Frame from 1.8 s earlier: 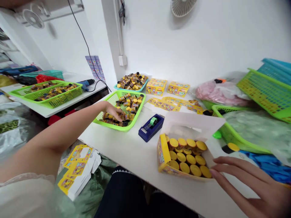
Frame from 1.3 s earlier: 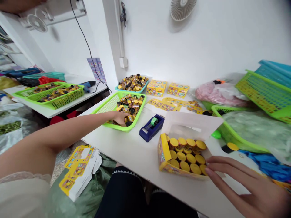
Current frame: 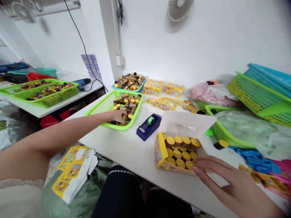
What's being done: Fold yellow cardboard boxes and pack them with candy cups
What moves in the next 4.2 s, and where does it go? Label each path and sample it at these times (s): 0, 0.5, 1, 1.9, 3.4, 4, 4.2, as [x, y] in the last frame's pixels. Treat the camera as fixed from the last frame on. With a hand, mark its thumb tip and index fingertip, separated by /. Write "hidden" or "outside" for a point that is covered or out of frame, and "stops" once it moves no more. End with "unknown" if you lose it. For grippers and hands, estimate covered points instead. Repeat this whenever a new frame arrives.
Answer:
handful of yellow-lidded candy cups: [123, 118] [113, 108] [132, 115] [148, 148] [164, 183] [155, 171] [158, 174]
left hand: [124, 124]/[126, 119] [122, 101]/[120, 100] [134, 109]/[135, 102] [147, 134]/[145, 129] [165, 166]/[166, 135] [148, 144]/[157, 146] [153, 143]/[160, 144]
right hand: [196, 172]/[190, 168] [191, 168]/[186, 166] [161, 158]/[158, 143] [170, 155]/[168, 144] [173, 156]/[165, 140] [184, 153]/[182, 143] [173, 173]/[170, 151]

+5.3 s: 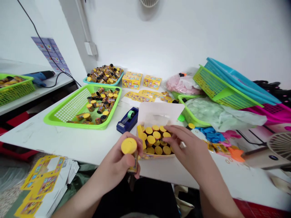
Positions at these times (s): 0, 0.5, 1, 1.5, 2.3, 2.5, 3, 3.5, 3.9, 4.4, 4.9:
handful of yellow-lidded candy cups: [130, 154] [151, 155] [151, 146] [151, 141] [151, 139] [151, 139] [151, 139] [151, 139] hidden hidden hidden
handful of yellow-lidded candy cups: hidden hidden hidden hidden hidden [104, 115] [103, 116] [91, 108] [113, 138] [119, 145] [140, 158]
left hand: [135, 153]/[142, 149] [154, 165]/[165, 137] [155, 153]/[160, 146] [152, 162]/[152, 155] [95, 126]/[99, 108] [103, 126]/[110, 109] [107, 122]/[111, 114] [96, 95]/[101, 92] [107, 118]/[122, 107] [116, 128]/[126, 124] [140, 131]/[156, 133]
right hand: [167, 138]/[161, 129] [174, 150]/[168, 138] [176, 142]/[174, 135] [172, 139]/[171, 130] [156, 150]/[154, 154] [171, 155]/[166, 150] unknown

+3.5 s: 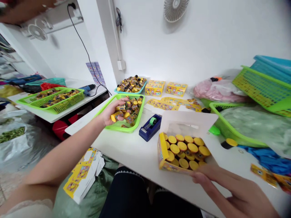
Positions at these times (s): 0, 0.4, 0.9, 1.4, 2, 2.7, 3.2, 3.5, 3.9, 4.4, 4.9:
yellow cardboard box of candy cups: [186, 149] [186, 149] [186, 149] [186, 149] [186, 149] [186, 149] [186, 149] [186, 149] [186, 149] [196, 146] [196, 145]
handful of yellow-lidded candy cups: [121, 113] [139, 141] [143, 148] [165, 163] [169, 155] [180, 156] [202, 156] [191, 161] [191, 163] [194, 159] [194, 157]
left hand: [126, 103]/[129, 100] [136, 123]/[147, 114] [142, 132]/[150, 130] [164, 137]/[181, 142] [183, 163]/[176, 145] [192, 167]/[193, 134] [218, 170]/[192, 130] [192, 172]/[189, 147] [186, 171]/[185, 149] [172, 164]/[170, 135] [170, 161]/[173, 140]

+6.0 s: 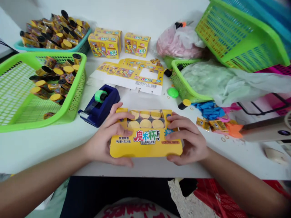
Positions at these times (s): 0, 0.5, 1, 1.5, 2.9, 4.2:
yellow cardboard box of candy cups: [145, 132] [145, 128] [145, 128] [146, 128] [147, 131] [143, 145]
left hand: [132, 165]/[132, 136] [134, 144]/[131, 136] [134, 144]/[132, 135] [131, 154]/[134, 145] [92, 114]/[86, 116] [80, 162]/[85, 147]
right hand: [166, 157]/[166, 139] [170, 144]/[169, 136] [171, 144]/[171, 134] [166, 152]/[166, 142] [163, 144]/[163, 142] [171, 156]/[168, 153]

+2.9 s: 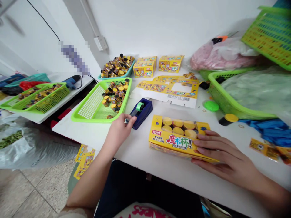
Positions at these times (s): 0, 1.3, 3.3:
yellow cardboard box of candy cups: [179, 138] [177, 145] hidden
left hand: [136, 119]/[131, 119] [133, 145]/[134, 138] unknown
right hand: [197, 156]/[196, 151] [204, 161]/[199, 153] unknown

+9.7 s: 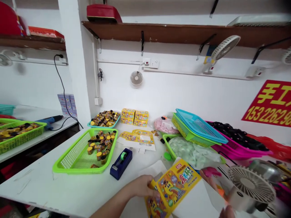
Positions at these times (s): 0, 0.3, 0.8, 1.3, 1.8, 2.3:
empty yellow folding carton: [175, 189] [168, 185] [151, 173] [150, 178] [151, 178] [148, 175]
left hand: [160, 200]/[157, 190] [145, 177]/[147, 174] [123, 165]/[131, 161] [139, 172]/[129, 160] [140, 178]/[143, 171] [146, 191]/[145, 179]

